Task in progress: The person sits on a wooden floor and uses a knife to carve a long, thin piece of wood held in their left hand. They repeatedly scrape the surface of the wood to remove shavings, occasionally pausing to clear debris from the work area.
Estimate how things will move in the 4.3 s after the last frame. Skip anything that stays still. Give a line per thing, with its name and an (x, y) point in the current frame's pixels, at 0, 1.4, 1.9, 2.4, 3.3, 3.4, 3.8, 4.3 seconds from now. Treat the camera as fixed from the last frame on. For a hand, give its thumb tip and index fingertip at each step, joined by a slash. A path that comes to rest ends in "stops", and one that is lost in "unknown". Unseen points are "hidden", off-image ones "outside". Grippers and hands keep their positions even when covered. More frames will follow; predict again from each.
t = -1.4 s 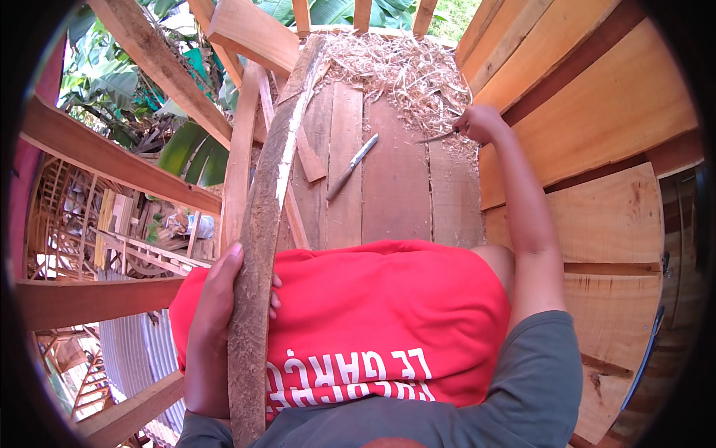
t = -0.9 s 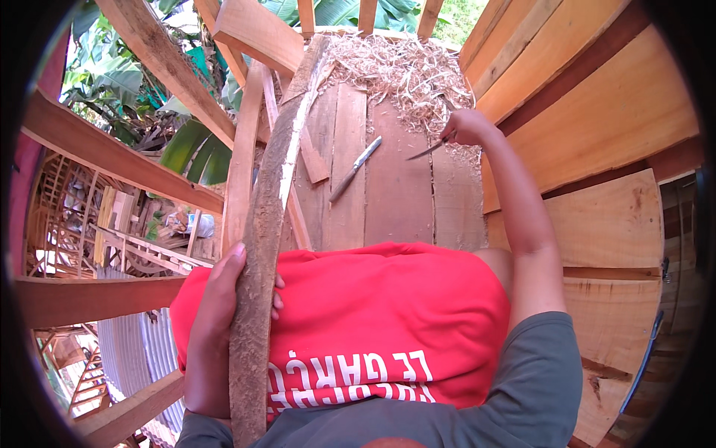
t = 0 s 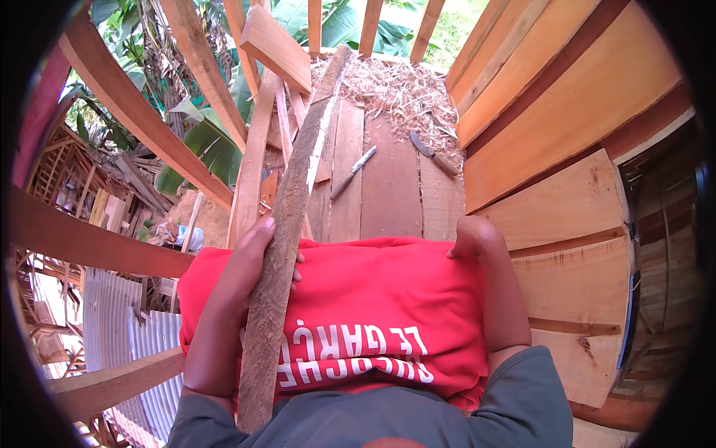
straight knife with dark handle: (354, 171) (354, 171) (354, 171) (354, 171) (411, 136) (423, 131) (379, 130) (347, 182)
left hand: (269, 220)/(290, 234) (303, 216)/(318, 227) (289, 214)/(306, 231) (286, 202)/(307, 219) (315, 222)/(327, 240) (328, 221)/(340, 242) (301, 211)/(316, 235) (284, 220)/(307, 245)
right hand: (452, 248)/(468, 243) (467, 105)/(477, 115) (428, 183)/(432, 186) (344, 201)/(337, 184) (412, 144)/(401, 144) (422, 137)/(412, 137) (386, 151)/(387, 141) (356, 170)/(365, 189)

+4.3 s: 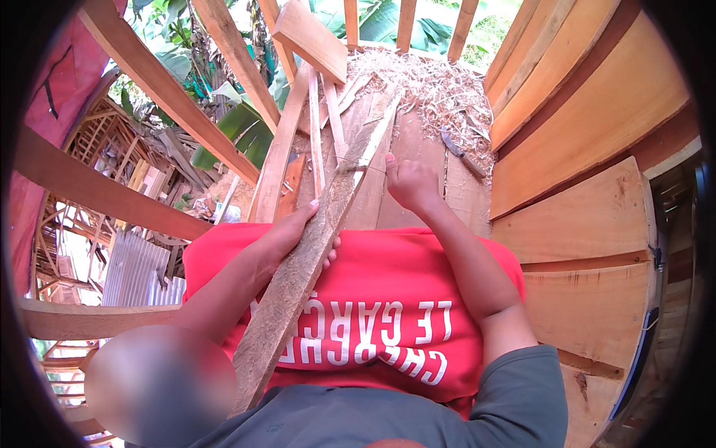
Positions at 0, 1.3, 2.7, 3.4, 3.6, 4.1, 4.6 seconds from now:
straight knife with dark handle: (377, 170) (354, 180) (362, 157) (368, 146) (376, 146) (386, 135) (373, 151)
left hand: (314, 201)/(334, 227) (309, 214)/(327, 236) (304, 212)/(325, 233) (304, 214)/(326, 237) (307, 215)/(328, 238) stops
right hand: (388, 160)/(396, 179) (369, 185)/(381, 196) (374, 169)/(387, 178) (380, 163)/(393, 171) (383, 158)/(395, 166) (387, 153)/(397, 164) (393, 158)/(401, 165)

